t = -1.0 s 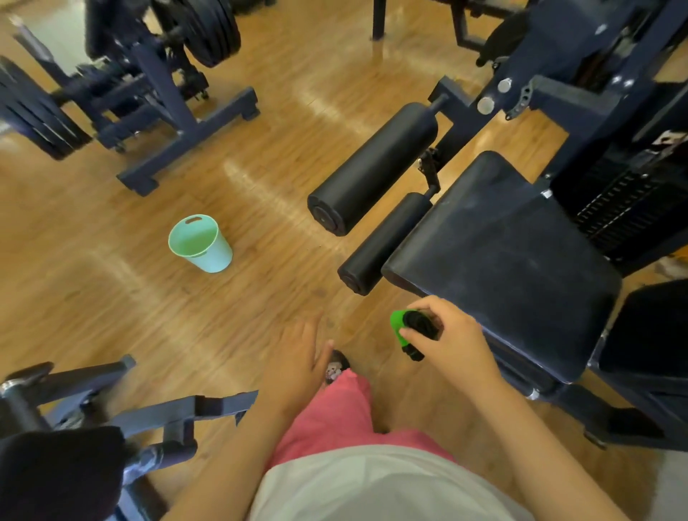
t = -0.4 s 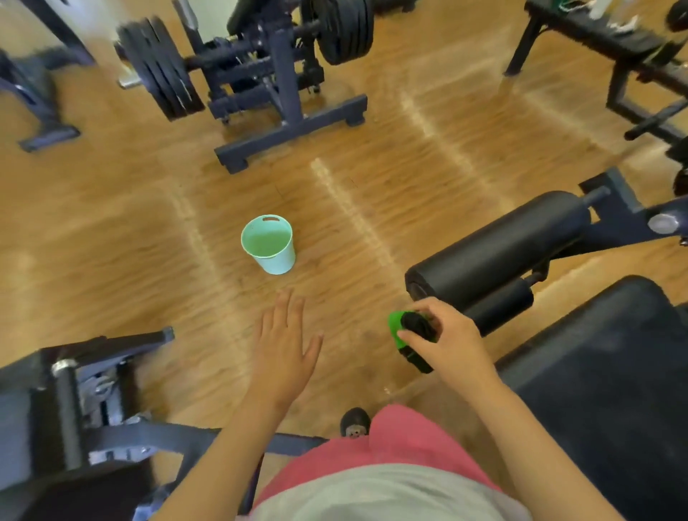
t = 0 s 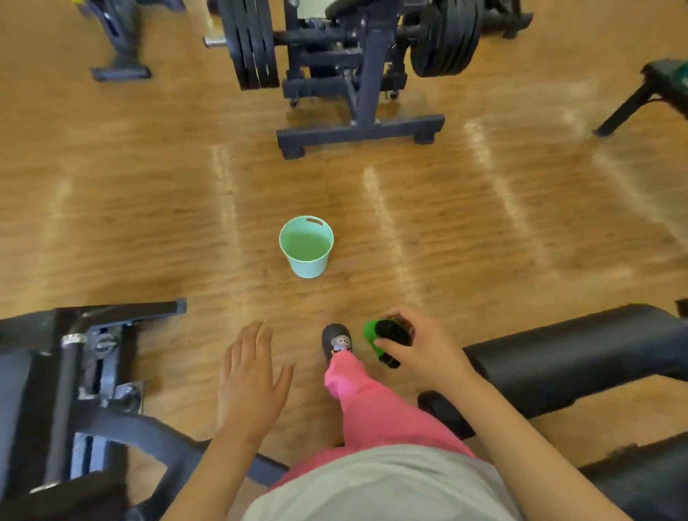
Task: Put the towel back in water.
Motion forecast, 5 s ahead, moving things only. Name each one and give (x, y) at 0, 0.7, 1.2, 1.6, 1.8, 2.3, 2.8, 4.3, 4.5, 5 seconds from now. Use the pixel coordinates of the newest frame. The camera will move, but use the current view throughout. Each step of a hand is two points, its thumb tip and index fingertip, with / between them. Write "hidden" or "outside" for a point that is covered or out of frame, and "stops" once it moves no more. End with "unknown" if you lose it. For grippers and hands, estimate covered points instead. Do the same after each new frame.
green towel with black trim: (386, 338) (294, 121) (265, 99) (316, 90) (321, 77) (286, 37) (263, 54) (280, 52) (280, 45) (282, 62)
left hand: (288, 363)/(270, 339) (222, 158)/(213, 155) (173, 92)/(175, 82) (294, 58)/(305, 51) (311, 55)/(330, 44) (275, 37)/(293, 35) (254, 33)/(275, 48) (297, 39)/(296, 35) (287, 51)/(290, 45) (304, 49)/(295, 62)
right hand: (375, 344)/(379, 327) (286, 124)/(289, 112) (259, 100)/(266, 88) (314, 87)/(326, 88) (324, 74)/(330, 75) (291, 42)/(289, 39) (264, 69)/(266, 71) (280, 73)/(282, 65) (276, 40)/(287, 46) (285, 64)/(294, 62)

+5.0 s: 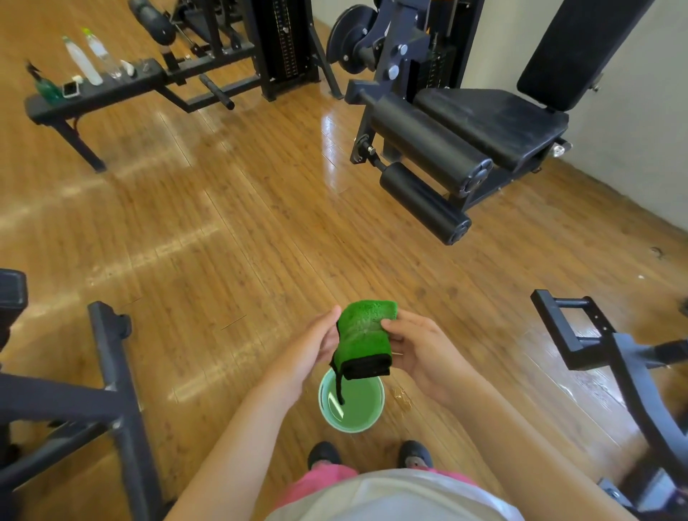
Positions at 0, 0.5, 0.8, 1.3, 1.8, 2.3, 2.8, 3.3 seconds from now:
green towel with black trim: (363, 338) (360, 353) (339, 366) (324, 368) (333, 392) (318, 393) (324, 413) (322, 400)
left hand: (343, 308)/(350, 326) (340, 325)/(351, 331) (345, 334)/(347, 340) (300, 341)/(295, 370) (317, 372)/(323, 369) (305, 387)/(305, 385) (313, 405)/(316, 405) (314, 391)/(312, 391)
right hand: (379, 324)/(362, 318) (370, 358)/(362, 328) (356, 350)/(365, 327) (347, 351)/(348, 351) (342, 380)/(345, 374) (331, 383)/(329, 375) (333, 404)/(334, 399) (330, 403)/(334, 395)

